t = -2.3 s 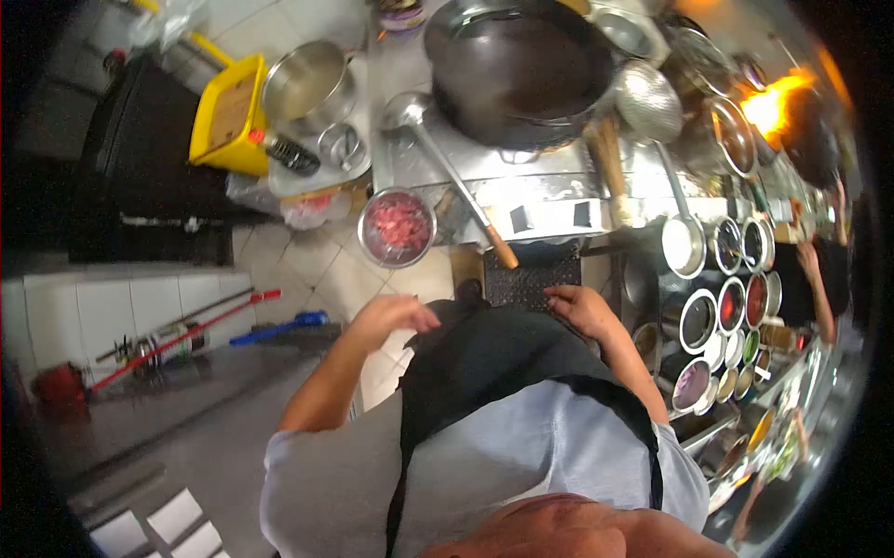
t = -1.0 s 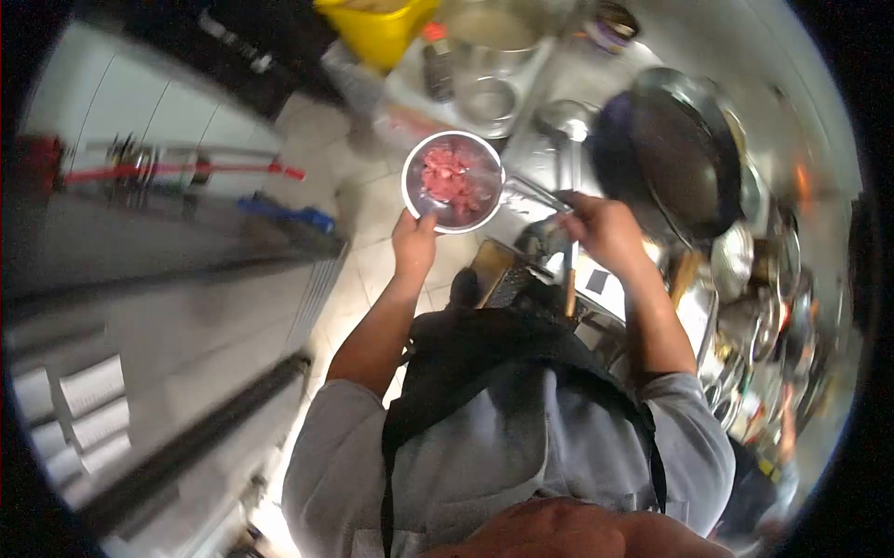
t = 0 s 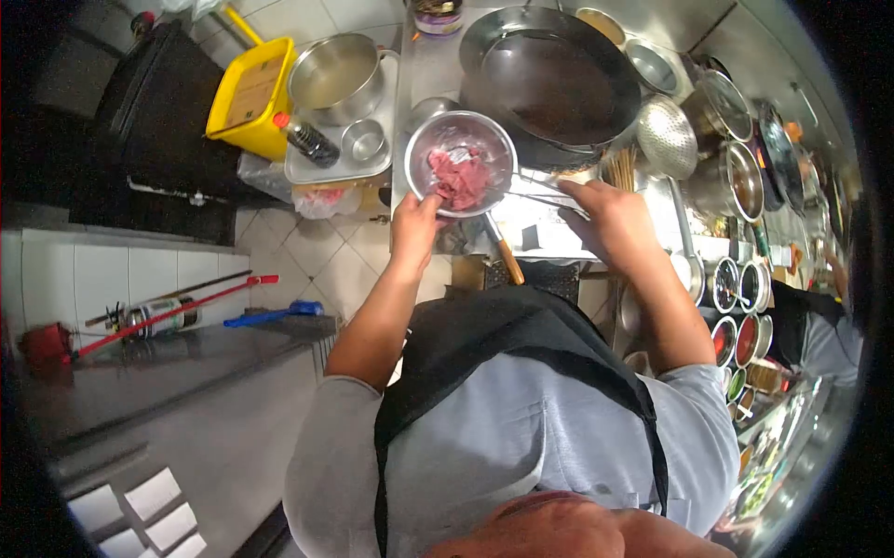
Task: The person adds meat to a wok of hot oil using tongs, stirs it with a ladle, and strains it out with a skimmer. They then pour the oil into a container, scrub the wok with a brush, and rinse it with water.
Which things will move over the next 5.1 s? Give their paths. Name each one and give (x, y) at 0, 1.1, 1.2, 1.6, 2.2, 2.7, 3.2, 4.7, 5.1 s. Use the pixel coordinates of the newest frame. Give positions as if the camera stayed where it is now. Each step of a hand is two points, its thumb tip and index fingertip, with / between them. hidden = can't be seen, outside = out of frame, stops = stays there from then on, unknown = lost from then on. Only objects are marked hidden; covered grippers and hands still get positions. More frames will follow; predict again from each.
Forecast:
steel mixing bowl: (461, 163) (471, 190) (463, 190) (453, 190) (466, 192) (472, 203) (471, 196) (468, 187) (493, 151)
metal tongs: (542, 191) (485, 190) (479, 197) (508, 199) (519, 184) (490, 214) (539, 206) (543, 186) (590, 132)
left hand: (437, 196)/(441, 188) (439, 221)/(436, 214) (437, 220)/(435, 215) (431, 218)/(433, 217) (441, 222)/(444, 217) (442, 231)/(444, 226) (445, 225)/(448, 219) (446, 218)/(449, 213) (468, 183)/(473, 176)
right hand: (569, 212)/(567, 186) (525, 211)/(529, 195) (512, 215)/(515, 203) (544, 220)/(550, 207) (554, 215)/(560, 203) (530, 242)/(534, 230) (572, 236)/(578, 219) (581, 210)/(579, 192) (632, 166)/(633, 152)

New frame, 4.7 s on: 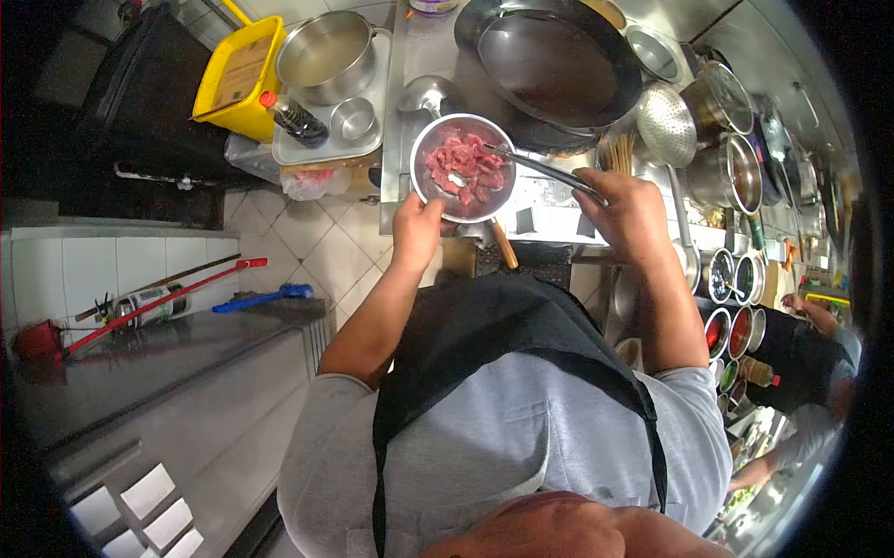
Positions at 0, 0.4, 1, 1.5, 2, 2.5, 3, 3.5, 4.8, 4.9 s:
steel mixing bowl: (462, 167) (490, 131) (463, 151) (461, 159) (479, 148) (470, 134) (447, 144) (466, 136) (480, 141) (473, 143)
metal tongs: (543, 169) (593, 115) (608, 88) (648, 80) (549, 153) (586, 75) (546, 68) (549, 124) (543, 142) (545, 139)
left hand: (439, 200)/(442, 194) (462, 164)/(468, 156) (445, 182)/(446, 173) (440, 192)/(442, 183) (449, 181)/(449, 176) (452, 164)/(455, 157) (430, 177)/(433, 170) (441, 168)/(446, 166) (456, 176)/(457, 170) (450, 178)/(452, 174)
right hand: (583, 195)/(581, 176) (637, 152)/(638, 137) (635, 113)/(639, 108) (664, 110)/(676, 112) (578, 175)/(579, 159) (619, 94)/(621, 86) (575, 90)/(583, 74) (583, 151)/(589, 135) (578, 165)/(577, 148) (580, 161)/(579, 144)

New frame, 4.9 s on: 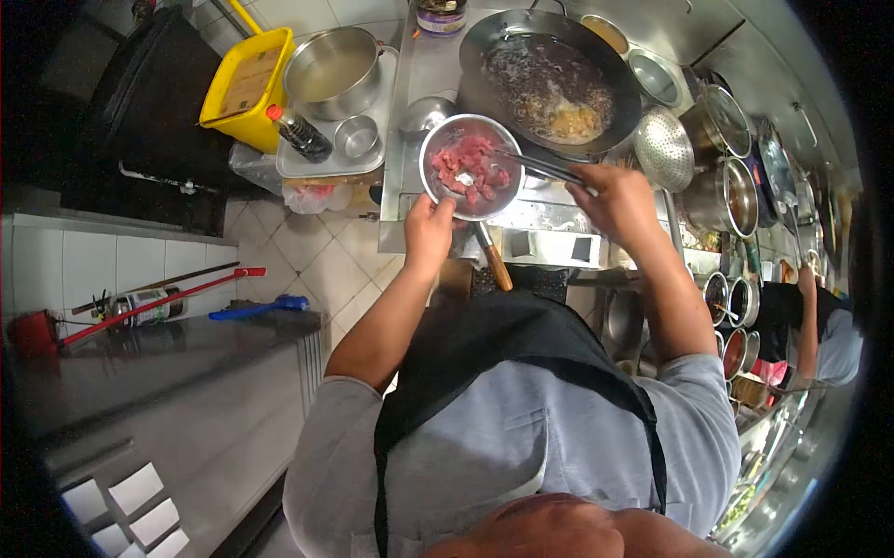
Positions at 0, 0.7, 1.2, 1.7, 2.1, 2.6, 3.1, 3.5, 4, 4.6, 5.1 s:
steel mixing bowl: (472, 167) (453, 168) (452, 165) (464, 147) (443, 164) (455, 150) (468, 154) (449, 165) (465, 151) (452, 161) (461, 153)
metal tongs: (542, 166) (551, 88) (530, 135) (549, 93) (540, 61) (509, 137) (579, 84) (594, 80) (507, 160) (576, 92) (552, 157)
left hand: (448, 201)/(450, 197) (437, 199)/(438, 191) (432, 198)/(434, 195) (446, 176)/(450, 169) (429, 196)/(428, 187) (435, 185)/(436, 182) (447, 184)/(450, 178) (431, 197)/(432, 187) (440, 185)/(439, 181) (435, 194)/(435, 185) (439, 188)/(439, 189)
right hand: (574, 188)/(574, 172) (577, 94)/(586, 92) (564, 151)/(569, 134) (580, 112)/(587, 104) (554, 60)/(559, 62) (542, 156)/(552, 140) (609, 105)/(616, 102) (613, 99)/(618, 100) (531, 179)/(541, 177) (595, 100)/(605, 105) (579, 168)/(583, 150)

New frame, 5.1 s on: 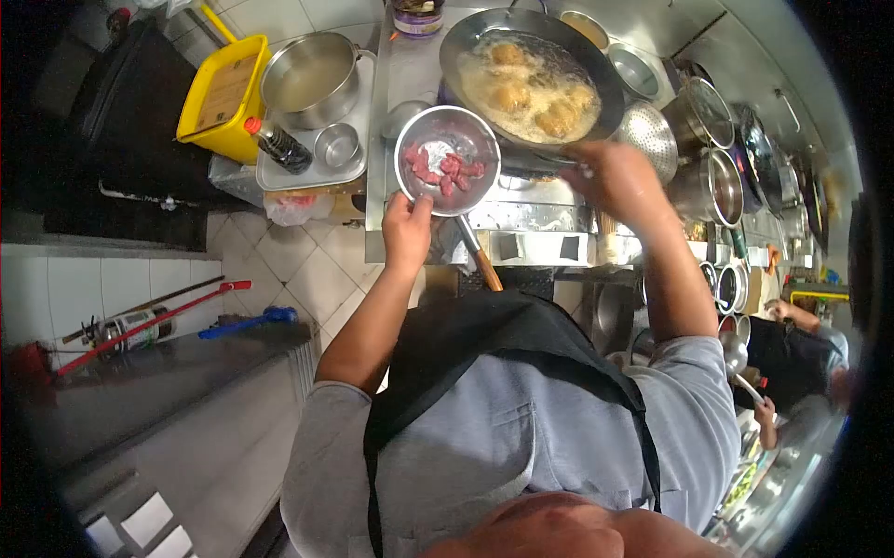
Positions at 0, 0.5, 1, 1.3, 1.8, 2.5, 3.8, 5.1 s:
steel mixing bowl: (447, 160) (473, 137) (460, 148) (475, 141) (450, 142) (433, 143) (458, 143) (282, 255)
metal tongs: (542, 163) (578, 104) (602, 68) (555, 157) (528, 137) (504, 111) (565, 109) (336, 158)
left hand: (426, 197)/(426, 198) (451, 167)/(454, 164) (444, 181)/(444, 174) (447, 176)/(450, 172) (434, 176)/(435, 171) (413, 177)/(416, 170) (440, 178)/(440, 176) (275, 289)/(277, 279)
right hand: (569, 174)/(573, 155) (612, 130)/(615, 125) (613, 92)/(623, 94) (576, 172)/(578, 153) (560, 157)/(564, 149) (538, 127)/(545, 119) (586, 133)/(589, 118) (343, 172)/(360, 170)

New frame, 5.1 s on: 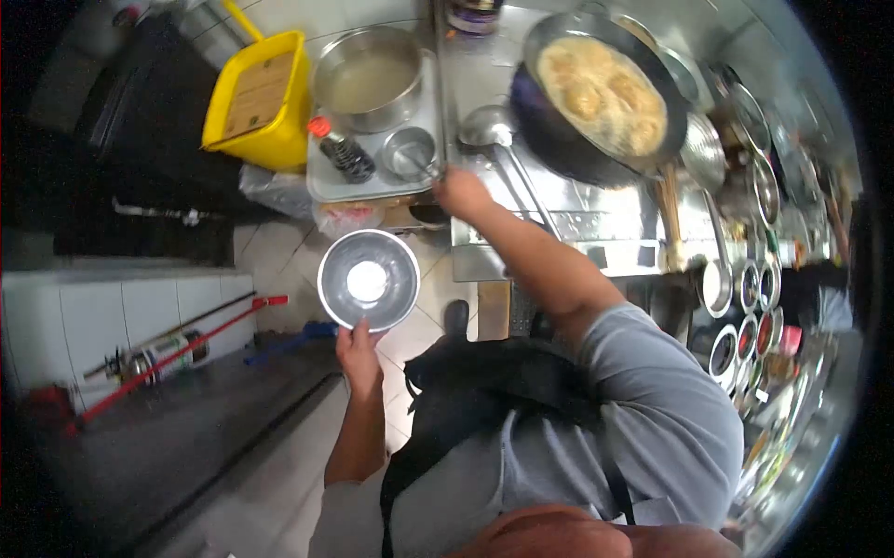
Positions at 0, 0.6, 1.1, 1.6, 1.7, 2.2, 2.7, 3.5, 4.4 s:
steel mixing bowl: (369, 280) (685, 420) (641, 539) (656, 542) (656, 542) (656, 542) (656, 542) hidden hidden
left hand: (361, 319)/(360, 307) (633, 415)/(638, 403) (651, 488)/(650, 487) (643, 483)/(650, 474) (638, 468)/(651, 445) (591, 362)/(593, 351) (619, 402)/(615, 409) (591, 397)/(579, 394) (512, 386)/(512, 376)
right hand: (431, 183)/(446, 180) (671, 440)/(664, 438) (624, 548)/(621, 545) (663, 449)/(661, 425) (652, 432)/(636, 414) (653, 364)/(655, 341) (547, 443)/(543, 444) (670, 372)/(665, 371) (766, 187)/(762, 183)

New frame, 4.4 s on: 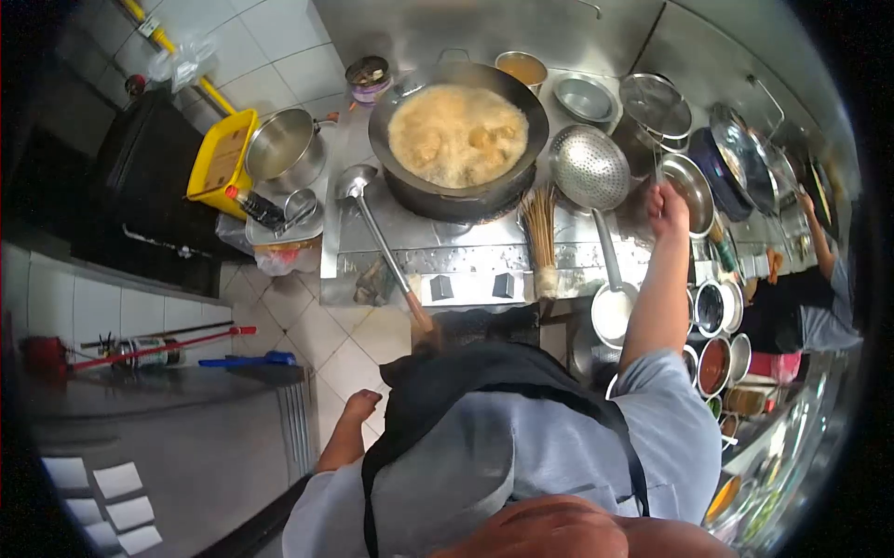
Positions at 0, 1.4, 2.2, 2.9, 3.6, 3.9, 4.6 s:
wire mesh skimmer: (655, 106) (485, 106) (483, 112) (464, 113) (512, 101) (480, 139) (462, 122)
left hand: (378, 405)/(381, 397) (374, 408)/(375, 397) (375, 414)/(377, 405) (377, 410)/(374, 407) (373, 415)/(374, 407) (377, 415)/(375, 417) (371, 408)/(375, 403)
right hand: (658, 181)/(654, 178) (586, 222)/(583, 188) (559, 190)/(554, 185) (578, 191)/(571, 170) (617, 163)/(609, 157) (577, 197)/(568, 187) (543, 219)/(535, 208)

